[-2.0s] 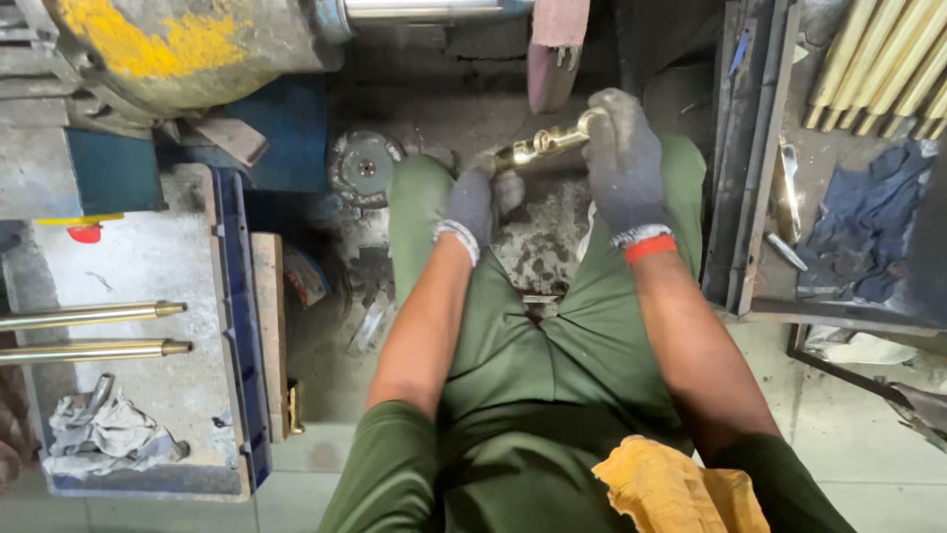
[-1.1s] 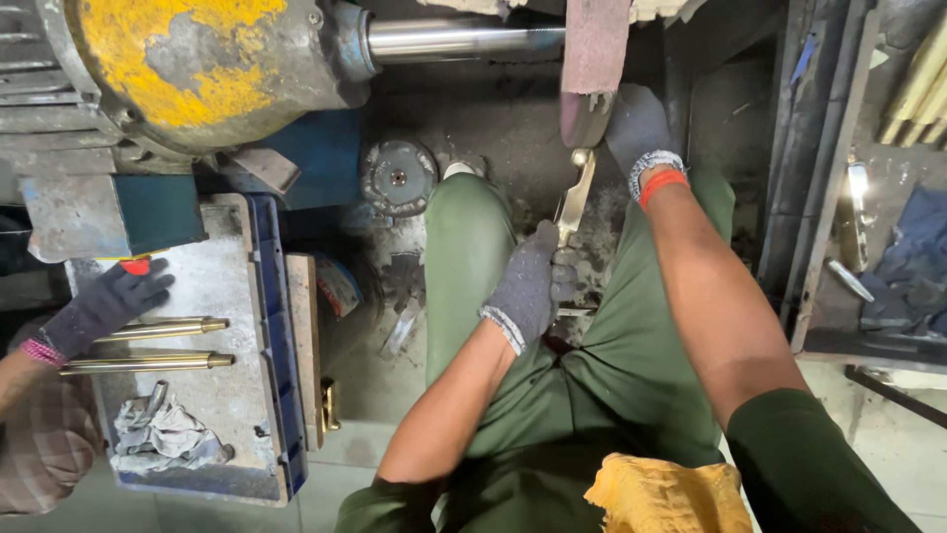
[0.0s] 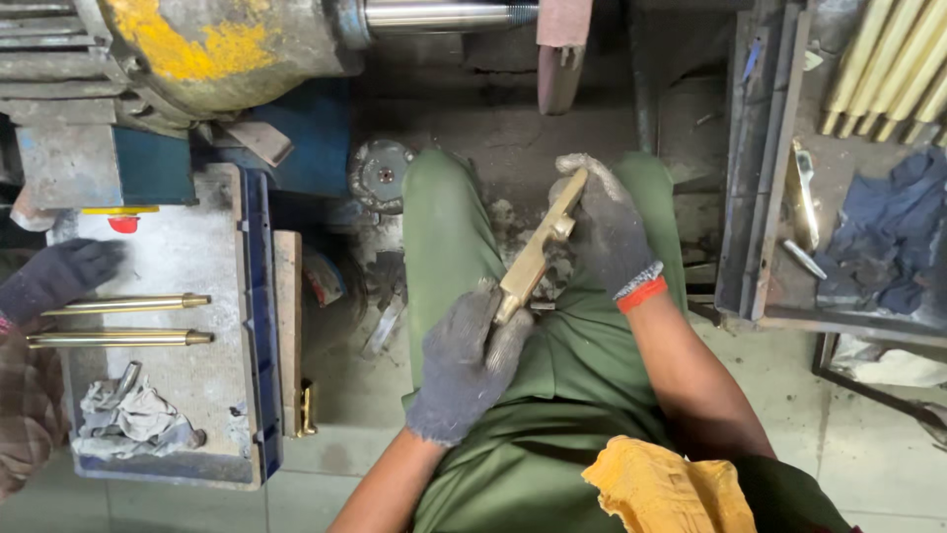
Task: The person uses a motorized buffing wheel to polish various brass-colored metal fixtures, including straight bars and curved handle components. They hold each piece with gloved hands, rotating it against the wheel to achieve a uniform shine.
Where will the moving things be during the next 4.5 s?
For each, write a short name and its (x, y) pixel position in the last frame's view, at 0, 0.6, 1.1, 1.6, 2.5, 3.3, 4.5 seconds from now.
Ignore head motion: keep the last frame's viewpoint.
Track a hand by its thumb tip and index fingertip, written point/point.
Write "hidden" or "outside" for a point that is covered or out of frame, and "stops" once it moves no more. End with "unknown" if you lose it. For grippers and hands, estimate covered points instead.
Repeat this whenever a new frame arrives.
flat brass faucet spout with hole: (542, 244) (541, 143) (538, 123) (520, 241) (611, 301) (567, 323) (584, 161)
left hand: (528, 321)/(499, 292) (545, 163)/(525, 134) (537, 116)/(521, 89) (450, 297)/(439, 267) (492, 291)/(500, 265) (473, 279)/(485, 248) (551, 132)/(565, 133)
right hand: (579, 183)/(562, 166) (543, 135)/(533, 140) (546, 137)/(529, 132) (601, 202)/(585, 201) (709, 315)/(698, 298) (646, 404)/(639, 359) (562, 149)/(586, 155)

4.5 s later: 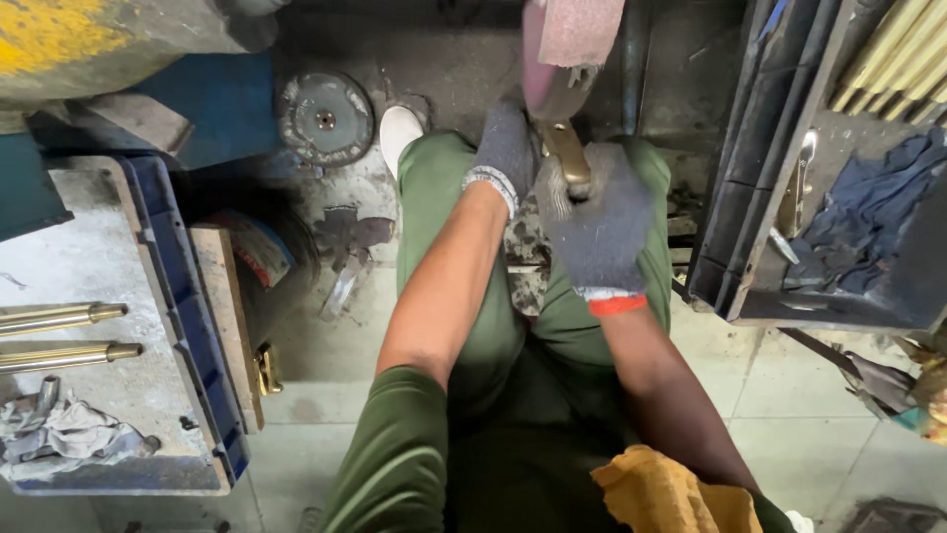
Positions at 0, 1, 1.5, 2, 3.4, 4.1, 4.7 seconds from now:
flat brass faucet spout with hole: (565, 151) (552, 150) (587, 338) (616, 394) (518, 171) (523, 135) (536, 355)
left hand: (522, 95)/(538, 97) (509, 102)/(532, 100) (474, 331)/(484, 289) (506, 471)/(491, 428) (550, 253)/(520, 258) (547, 168)/(527, 185) (479, 443)/(459, 414)
right hand: (545, 164)/(574, 172) (528, 145)/(556, 142) (657, 367)/(682, 327) (654, 379)/(702, 353) (526, 148)/(520, 145) (513, 123)/(504, 128) (578, 317)/(580, 286)

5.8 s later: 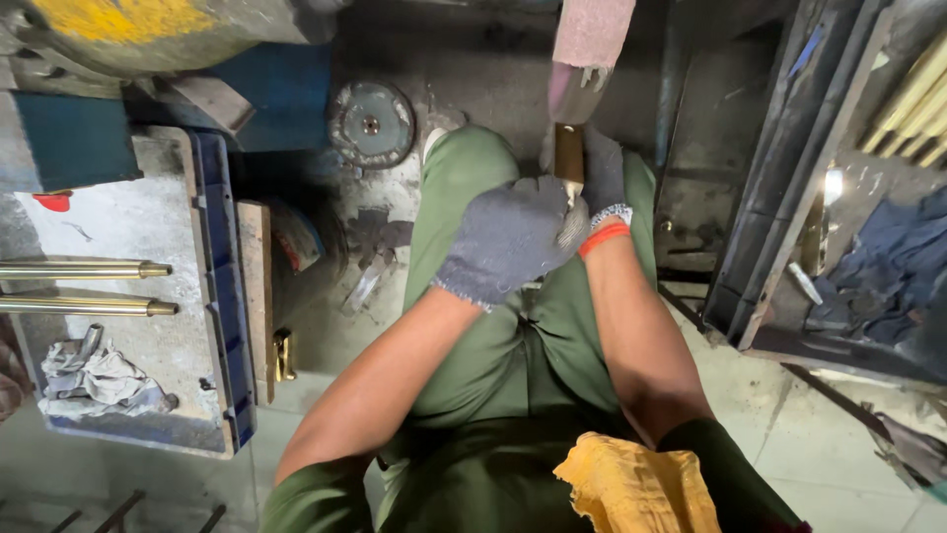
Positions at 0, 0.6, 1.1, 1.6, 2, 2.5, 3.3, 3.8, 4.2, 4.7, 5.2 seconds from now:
flat brass faucet spout with hole: (568, 155) (530, 331) (572, 370) (583, 376) (583, 373) (589, 375) (595, 375) (597, 372) (618, 381) (580, 455) (593, 278)
left hand: (581, 203)/(559, 202) (471, 424)/(455, 401) (498, 475)/(475, 436) (513, 486)/(487, 454) (513, 492)/(488, 452) (513, 487)/(495, 454) (536, 504)/(501, 475) (538, 518)/(542, 500) (517, 490)/(496, 442) (447, 454)/(463, 402) (534, 184)/(562, 203)
right hand: (584, 122)/(562, 127) (610, 285)/(592, 264) (615, 323)/(615, 300) (620, 331)/(618, 300) (616, 324)/(622, 285) (624, 326)/(649, 287) (612, 320)/(619, 301) (611, 313)/(617, 299) (645, 334)/(676, 308) (658, 479)/(691, 432) (595, 343)/(631, 321)

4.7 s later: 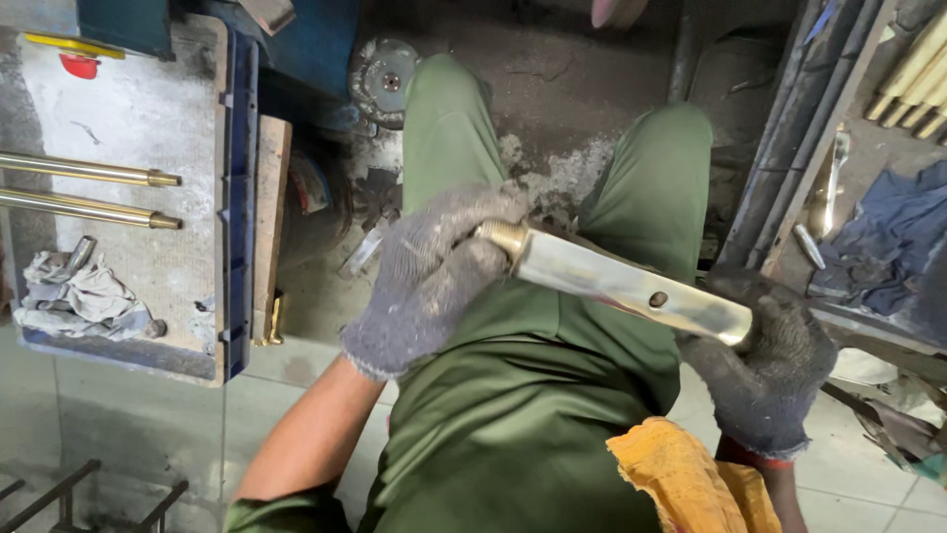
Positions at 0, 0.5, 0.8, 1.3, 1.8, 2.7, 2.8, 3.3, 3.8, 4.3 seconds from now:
flat brass faucet spout with hole: (621, 284) (624, 163) (604, 104) (595, 95) (592, 72) (641, 275) (639, 281) (641, 272) (646, 270) (612, 280)
left hand: (499, 244)/(513, 210) (571, 68)/(593, 100) (568, 61)/(585, 75) (566, 56)/(593, 55) (550, 49)/(571, 56) (598, 142)/(630, 124) (600, 146)/(632, 128) (612, 137)/(648, 120) (624, 128)/(655, 114) (510, 210)/(516, 203)
right hand: (690, 334)/(724, 286) (625, 220)/(662, 195) (594, 112)/(620, 115) (574, 85)/(598, 88) (591, 68)/(615, 69) (615, 368)/(651, 329) (613, 370)/(648, 330) (614, 368)/(647, 327) (613, 371)/(647, 328) (657, 336)/(672, 297)

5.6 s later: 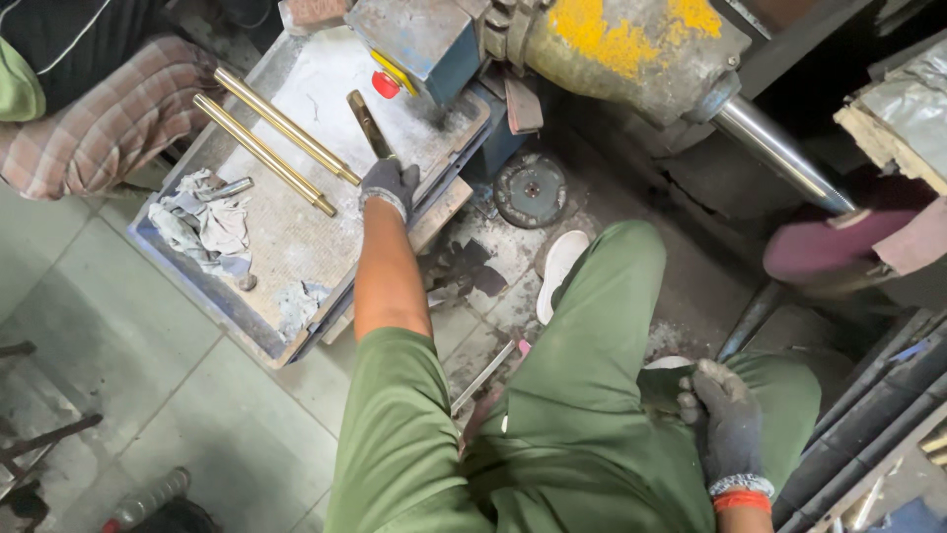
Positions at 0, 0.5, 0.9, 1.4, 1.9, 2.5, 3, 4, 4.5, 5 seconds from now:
flat brass faucet spout with hole: (370, 127) (391, 135) stops
brass faucet spout with raised socket: (902, 525) (902, 525) (902, 525) (902, 525) (902, 525) (902, 525) (902, 525) (846, 472) outside (828, 504)
reddish-brown polishing compound block: hidden hidden hidden outside (822, 469) (774, 330) outside (737, 512) (737, 512) hidden
left hand: (417, 167)/(401, 176) (428, 186)/(425, 192) (676, 372)/(672, 389) (705, 363)/(701, 365) (687, 367)/(683, 367) (718, 368)/(704, 372) (703, 358)/(698, 366) (660, 359)/(650, 356) (706, 368)/(698, 366) (844, 421)/(853, 403)
right hand: (701, 373)/(695, 366) (687, 377)/(682, 367) (708, 444)/(704, 424) outside (778, 519)/(778, 516) (774, 345)/(780, 346) outside/(934, 493) (816, 485)/(823, 495) outside outside/(813, 525)

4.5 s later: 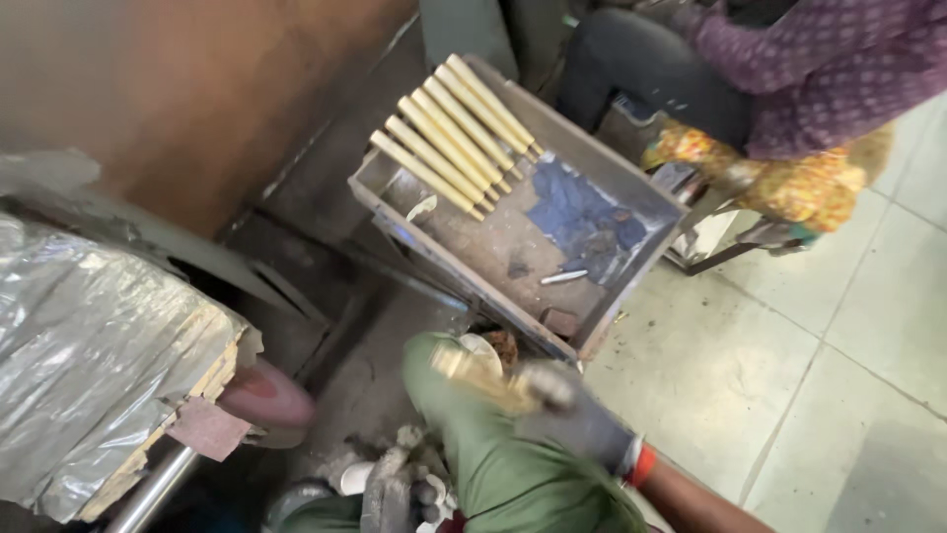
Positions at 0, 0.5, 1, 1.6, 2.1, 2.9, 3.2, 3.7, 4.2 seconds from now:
brass faucet spout with raised socket: (485, 381) outside (345, 525) (324, 417) (325, 443) (321, 431) (320, 442) (313, 436) outside
left hand: (389, 446)/(395, 436) outside/(308, 531) (293, 457)/(325, 430) (334, 367)/(344, 351) (329, 384)/(338, 369) (339, 372)/(350, 360) (338, 371)/(345, 359) (314, 393)/(330, 376) outside
right hand: (522, 425)/(515, 377) outside/(450, 524) (409, 523)/(396, 487) (310, 449)/(323, 436) (323, 471)/(331, 451) (307, 477)/(313, 459) (314, 489)/(311, 469) (317, 471)/(328, 448) outside/(449, 531)

